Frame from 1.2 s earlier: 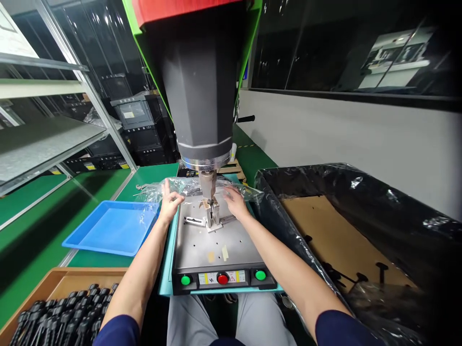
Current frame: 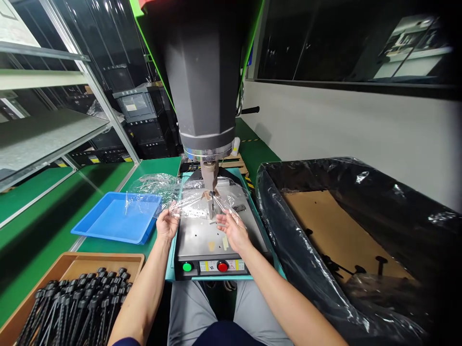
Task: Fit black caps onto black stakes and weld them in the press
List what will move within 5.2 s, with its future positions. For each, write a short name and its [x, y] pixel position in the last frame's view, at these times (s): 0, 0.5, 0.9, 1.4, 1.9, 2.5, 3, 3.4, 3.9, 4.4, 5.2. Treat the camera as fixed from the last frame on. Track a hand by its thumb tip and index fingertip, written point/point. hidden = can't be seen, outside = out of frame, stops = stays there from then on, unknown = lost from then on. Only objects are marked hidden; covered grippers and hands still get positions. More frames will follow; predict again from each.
black stake with cap: [212, 202] [212, 202] [212, 202] [212, 202] [212, 202] [212, 202] [212, 202] [212, 202] [212, 202] [212, 202] [221, 237]
left hand: [169, 210]/[168, 212] [169, 219]/[167, 223] [167, 216]/[165, 220] [166, 220]/[165, 218] [162, 231]/[171, 232] [193, 268]/[194, 270] [190, 269]/[191, 274] [195, 251]/[195, 250] [197, 219]/[198, 216] [200, 217]/[199, 218] [204, 216]/[202, 217]
right hand: [227, 213]/[223, 211] [228, 224]/[226, 218] [225, 216]/[223, 211] [223, 219]/[220, 215] [226, 225]/[221, 223] [253, 266]/[251, 269] [245, 265]/[246, 272] [241, 232]/[247, 223] [237, 224]/[237, 221] [216, 215]/[215, 213] [222, 226]/[220, 222]

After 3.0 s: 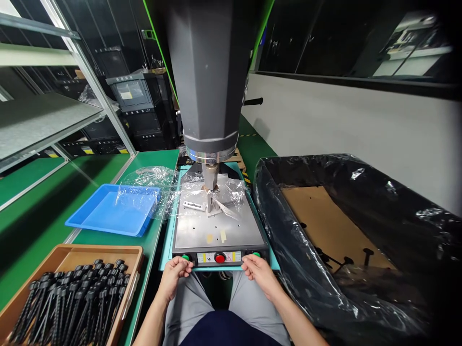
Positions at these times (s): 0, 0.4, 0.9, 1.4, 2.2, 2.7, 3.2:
black stake with cap: [212, 199] [212, 199] [212, 199] [212, 199] [220, 230] [220, 253] [209, 256]
left hand: [188, 261]/[189, 264] [193, 243]/[194, 242] [196, 212]/[197, 208] [199, 210]/[198, 211] [203, 208]/[201, 210] [219, 264]/[219, 258] [211, 265]/[211, 262]
right hand: [242, 257]/[243, 263] [239, 225]/[245, 216] [236, 217]/[236, 214] [215, 208]/[214, 207] [221, 219]/[219, 215] [221, 257]/[218, 243] [208, 262]/[202, 250]

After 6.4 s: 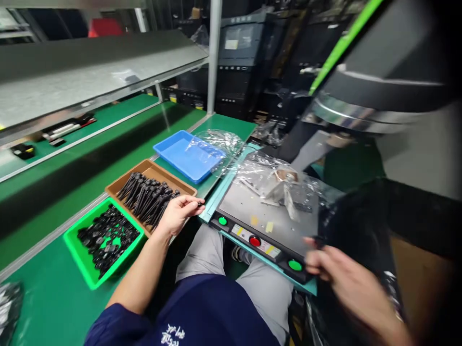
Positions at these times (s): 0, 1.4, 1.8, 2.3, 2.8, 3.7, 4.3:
clear plastic film sheet: [254, 173] [254, 173] [254, 173] [254, 169] [253, 164] stops
black ribbed stake: hidden [261, 246] [273, 260] [253, 231] [286, 190] [285, 178] [284, 183]
round black cap: [201, 203] [262, 233] [274, 231] [255, 209] [289, 184] [291, 171] [291, 174]
left hand: [200, 204]/[199, 203] [257, 232]/[254, 229] [268, 230]/[266, 226] [257, 183]/[256, 184] [271, 189]/[269, 189] [273, 188]/[271, 190] [276, 190]/[272, 191]

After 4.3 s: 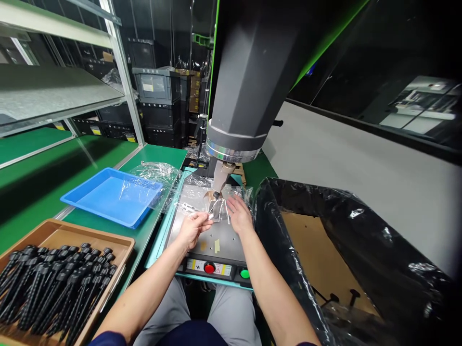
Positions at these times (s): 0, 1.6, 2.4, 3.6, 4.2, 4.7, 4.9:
black ribbed stake: [214, 203] [214, 203] [214, 203] [214, 203] [216, 200] [211, 249] [211, 254]
round black cap: [217, 195] [217, 195] [217, 195] [217, 195] [217, 193] [216, 244] [212, 251]
left hand: [208, 214]/[207, 216] [173, 251]/[166, 239] [171, 256]/[167, 244] [206, 211]/[204, 212] [205, 204]/[203, 205] [202, 230]/[200, 227] [205, 261]/[205, 250]
right hand: [237, 200]/[235, 197] [250, 265]/[260, 254] [246, 273]/[259, 256] [208, 217]/[207, 210] [216, 195]/[215, 192] [215, 248]/[214, 239] [210, 256]/[209, 245]

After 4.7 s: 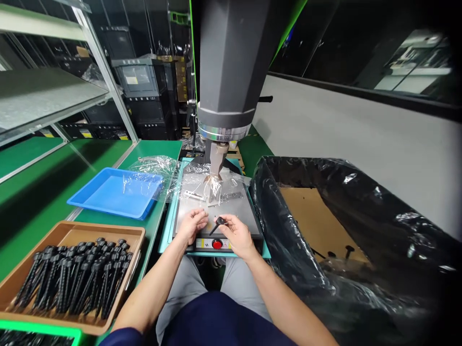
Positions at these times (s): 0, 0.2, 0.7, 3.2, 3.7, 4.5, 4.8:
black ribbed stake: [217, 226] [217, 230] [206, 231] hidden hidden hidden hidden
round black cap: [220, 221] [217, 227] [206, 228] hidden hidden hidden hidden
black ribbed stake: hidden hidden hidden hidden hidden [231, 231] [227, 244]
round black cap: hidden hidden hidden hidden outside [203, 240] [201, 242]
left hand: [206, 211]/[204, 210] [212, 237]/[211, 229] [210, 243]/[209, 240] outside outside [201, 245]/[201, 233] [201, 246]/[201, 233]
right hand: [219, 225]/[218, 218] [216, 232]/[215, 223] [207, 237]/[202, 231] unknown

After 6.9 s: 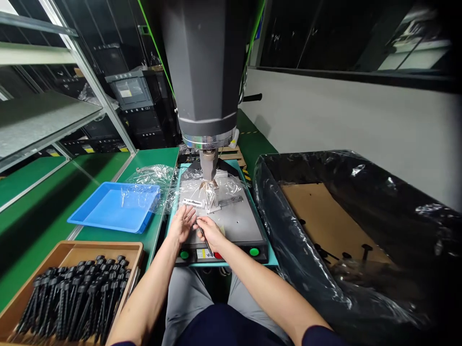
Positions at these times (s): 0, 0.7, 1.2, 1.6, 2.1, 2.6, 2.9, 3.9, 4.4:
black ribbed stake: [206, 240] [213, 193] stops
round black cap: [198, 220] [213, 186] stops
left hand: [187, 206]/[187, 207] [190, 205]/[190, 207] [191, 204]/[191, 206] [193, 202]/[193, 204] [197, 202]/[198, 204] [198, 203]/[199, 205] [198, 204]/[198, 206] [183, 252]/[177, 236] [183, 245]/[177, 232]
right hand: [197, 219]/[198, 219] [213, 191]/[213, 185] unknown

